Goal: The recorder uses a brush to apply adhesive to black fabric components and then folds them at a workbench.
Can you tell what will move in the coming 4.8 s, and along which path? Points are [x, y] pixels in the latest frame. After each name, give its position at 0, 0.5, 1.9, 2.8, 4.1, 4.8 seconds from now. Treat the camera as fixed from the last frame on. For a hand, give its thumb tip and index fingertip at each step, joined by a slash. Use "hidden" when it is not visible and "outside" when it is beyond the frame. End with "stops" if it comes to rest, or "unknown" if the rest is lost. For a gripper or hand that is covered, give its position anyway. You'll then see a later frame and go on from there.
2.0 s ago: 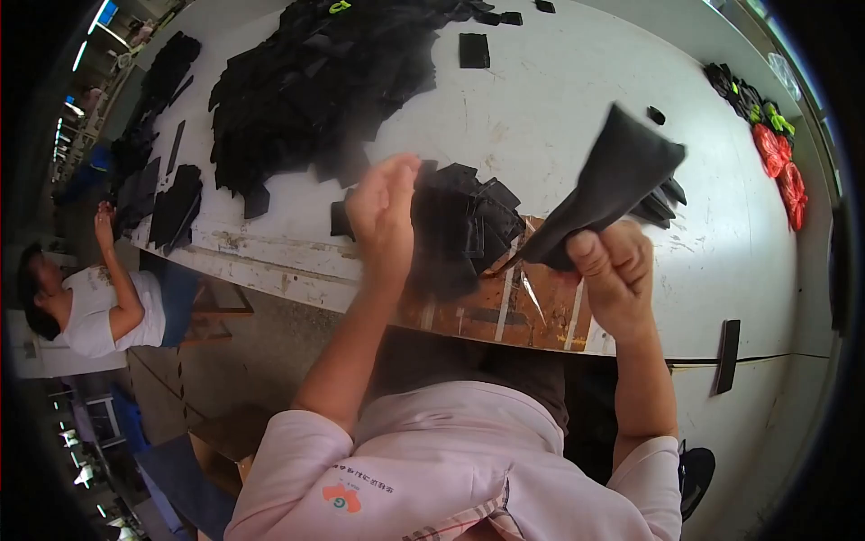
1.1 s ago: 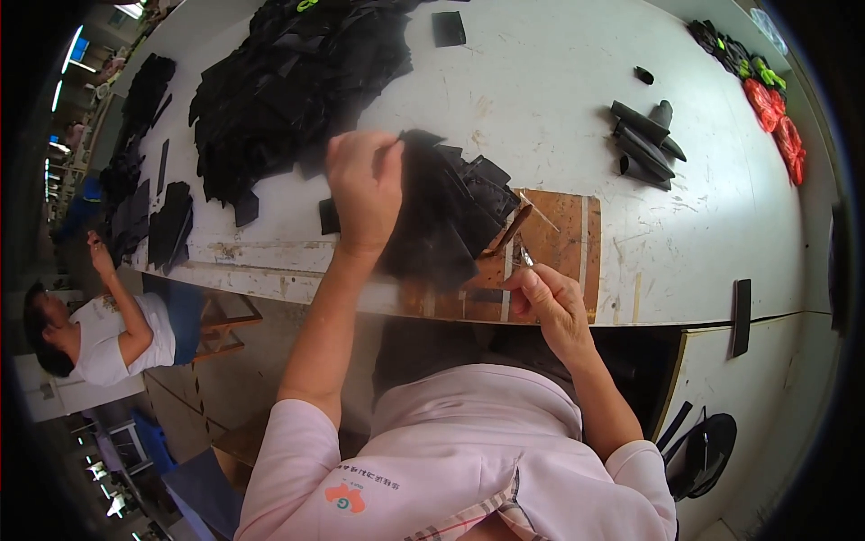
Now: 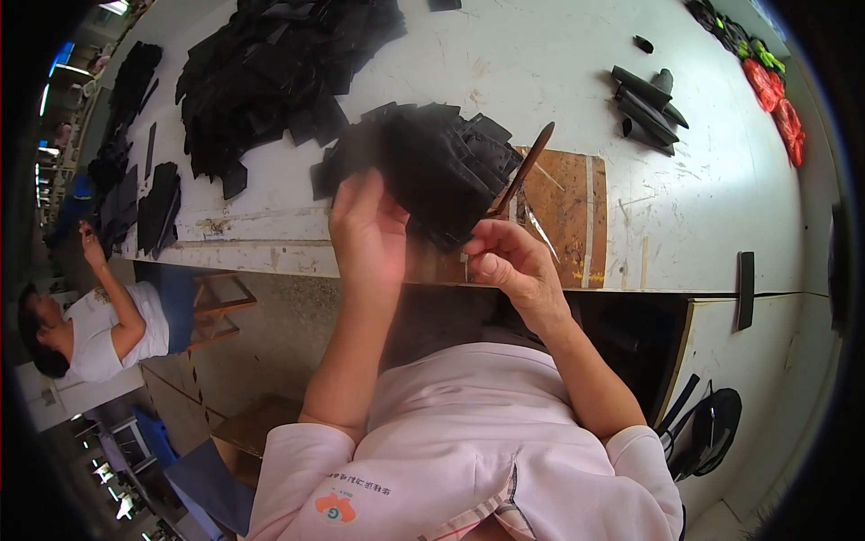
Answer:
black fabric sleeve piece: [439, 200] [490, 205] [457, 228] [403, 217] [464, 244] [528, 254]
left hand: [371, 171]/[373, 169] [463, 228]/[476, 223] [439, 246]/[448, 232] [380, 218]/[387, 216] [463, 246]/[460, 229] [528, 262]/[527, 218]
right hand: [480, 261]/[474, 228] [491, 222]/[493, 216] [487, 246]/[480, 215] [438, 227]/[428, 207] [485, 241]/[481, 242] [545, 227]/[542, 226]

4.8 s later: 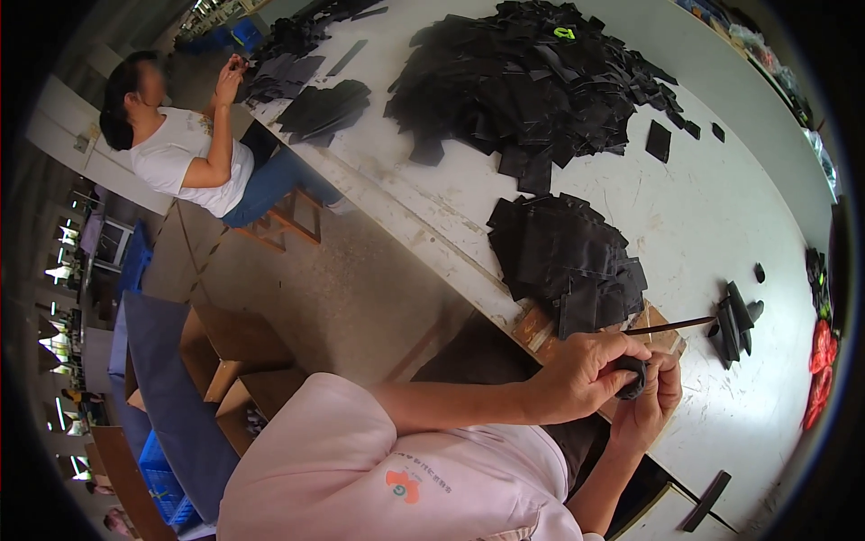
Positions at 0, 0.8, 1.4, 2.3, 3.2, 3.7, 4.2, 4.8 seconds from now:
black fabric sleeve piece: [630, 377] [700, 322] [651, 332] [643, 347] [793, 291] [737, 302] stops
black fabric sleeve piece: hidden hidden hidden hidden [588, 306] [588, 306] [577, 308] [585, 327]
left hand: [630, 382]/[649, 355] [691, 299]/[698, 295] [658, 305]/[672, 302] [688, 368]/[685, 354] [586, 278]/[586, 244] [569, 220]/[572, 225] [587, 239]/[588, 233] [572, 314]/[587, 318]
right hand: [650, 368]/[646, 366] [695, 325]/[691, 309] [678, 310]/[669, 318] [642, 350]/[652, 353] [786, 309]/[751, 296] [634, 345]/[618, 348] [585, 345]/[565, 361] [564, 320]/[581, 308]

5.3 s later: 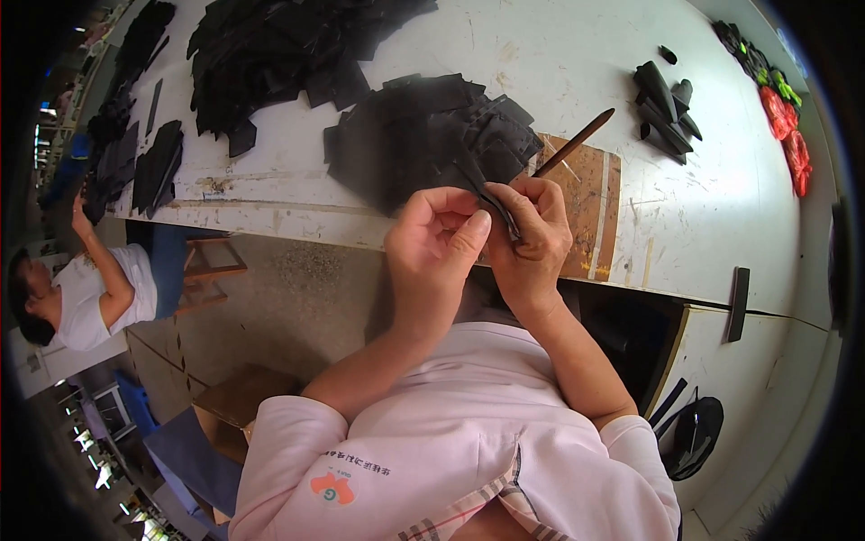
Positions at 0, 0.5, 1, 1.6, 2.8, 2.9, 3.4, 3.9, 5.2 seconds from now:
black fabric sleeve piece: [489, 199] [480, 207] [474, 209] [471, 215] [484, 214] [486, 212] [470, 209] [470, 222] [483, 223]
left hand: [480, 214]/[471, 199] [468, 215]/[463, 208] [455, 211]/[457, 206] [445, 214]/[455, 205] [456, 195]/[456, 189] [455, 198]/[452, 182] [463, 204]/[463, 184] [461, 213]/[464, 192] [468, 217]/[467, 208]
right hand: [488, 211]/[497, 186] [484, 234]/[487, 194] [487, 223]/[481, 195] [481, 233]/[476, 215] [458, 235]/[466, 230] [463, 228]/[468, 227] [469, 234]/[474, 226] [468, 237]/[475, 231] [477, 243]/[490, 212]

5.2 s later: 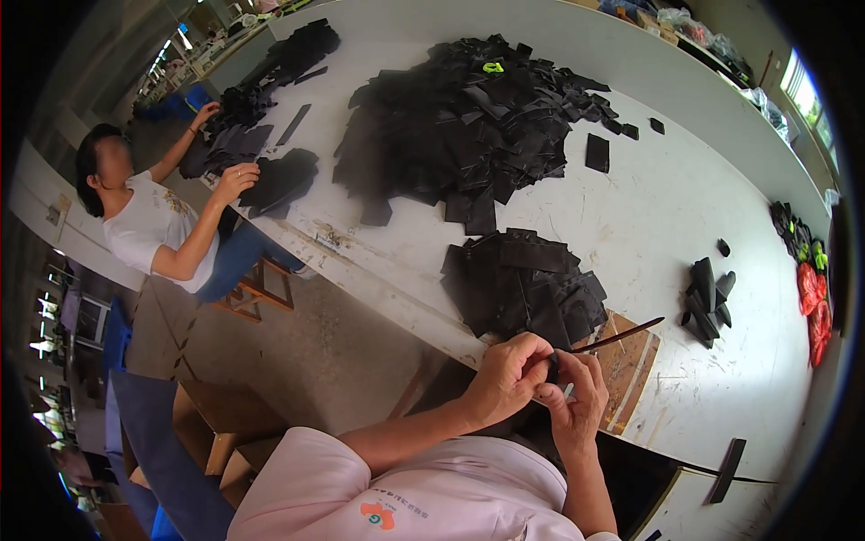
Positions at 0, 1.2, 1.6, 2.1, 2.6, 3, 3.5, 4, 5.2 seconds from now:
black fabric sleeve piece: [551, 367] [601, 325] [603, 360] [596, 372] [616, 326] [594, 328] [586, 289] [602, 324] [706, 284]
left hand: [543, 359]/[545, 352] [575, 365]/[577, 350] [576, 366]/[592, 351] [579, 370]/[592, 357] [635, 307]/[660, 286] [597, 315]/[611, 307] [597, 313]/[612, 302] [630, 338]/[630, 329] [535, 245]/[535, 235]
right hand: [544, 379]/[560, 360] [591, 367]/[590, 369] [611, 360]/[602, 351] [612, 371]/[612, 381] [673, 307]/[660, 325] [628, 318]/[622, 337] [597, 349]/[619, 344] [595, 356]/[596, 356] [656, 343]/[622, 356]

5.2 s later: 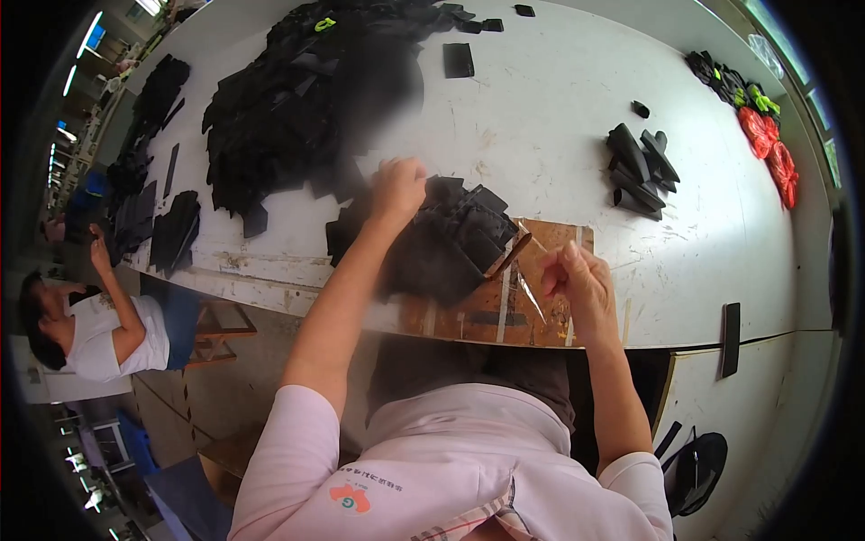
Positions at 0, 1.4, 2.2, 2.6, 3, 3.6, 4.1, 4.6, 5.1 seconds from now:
black fabric sleeve piece: hidden [447, 291] [442, 283] [451, 297] [448, 302] [458, 314] [493, 280] [530, 312] [511, 298]
left hand: [418, 180]/[415, 169] [409, 323]/[422, 298] [426, 318]/[429, 302] [444, 313]/[438, 307] [435, 304]/[430, 294] [452, 333]/[452, 308] [462, 297]/[463, 287] [507, 365]/[534, 315] [498, 292]/[498, 278]
right hand: [575, 242]/[543, 267] [457, 286]/[446, 293] [450, 287]/[438, 290] [444, 331]/[450, 310] [459, 313]/[457, 304] [465, 320]/[471, 320] [488, 298]/[487, 301] [538, 298]/[526, 293] [523, 278]/[536, 292]

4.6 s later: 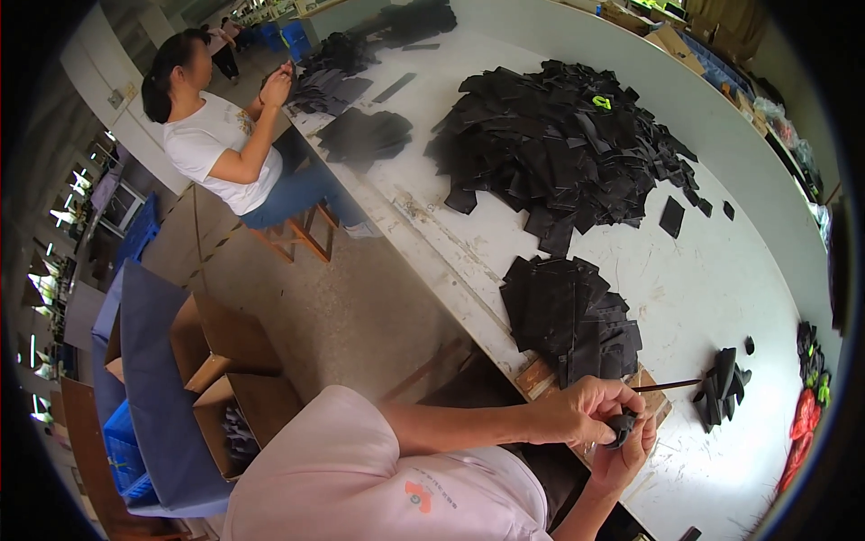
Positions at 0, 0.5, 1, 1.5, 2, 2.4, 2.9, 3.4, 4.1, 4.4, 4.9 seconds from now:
black fabric sleeve piece: [619, 427] [636, 408] [650, 370] [649, 369] [647, 373] [649, 367] [656, 377] [651, 368] [716, 353] [737, 347] [737, 347]
black fabric sleeve piece: hidden hidden hidden hidden hidden hidden hidden hidden [591, 352] [580, 354] [579, 371]
small thin metal tool: hidden hidden hidden hidden [659, 372] hidden hidden hidden [621, 434] [612, 399] hidden
left hand: [606, 450]/[641, 428] [643, 399]/[649, 390] [645, 358]/[664, 354] [656, 368]/[664, 355] [654, 365]/[659, 335] [654, 356]/[661, 352] [673, 389]/[675, 380] [664, 339]/[669, 345] [573, 383]/[597, 353] [576, 355]/[581, 346] [562, 351]/[566, 353]
right hand: [642, 420]/[636, 413] [664, 399]/[658, 413] [674, 370]/[660, 383] [670, 364]/[653, 379] [661, 370]/[638, 378] [617, 392]/[640, 397] [628, 393]/[629, 403] [633, 389]/[639, 404] [659, 411]/[622, 417] [609, 409]/[577, 419] [582, 406]/[561, 413]

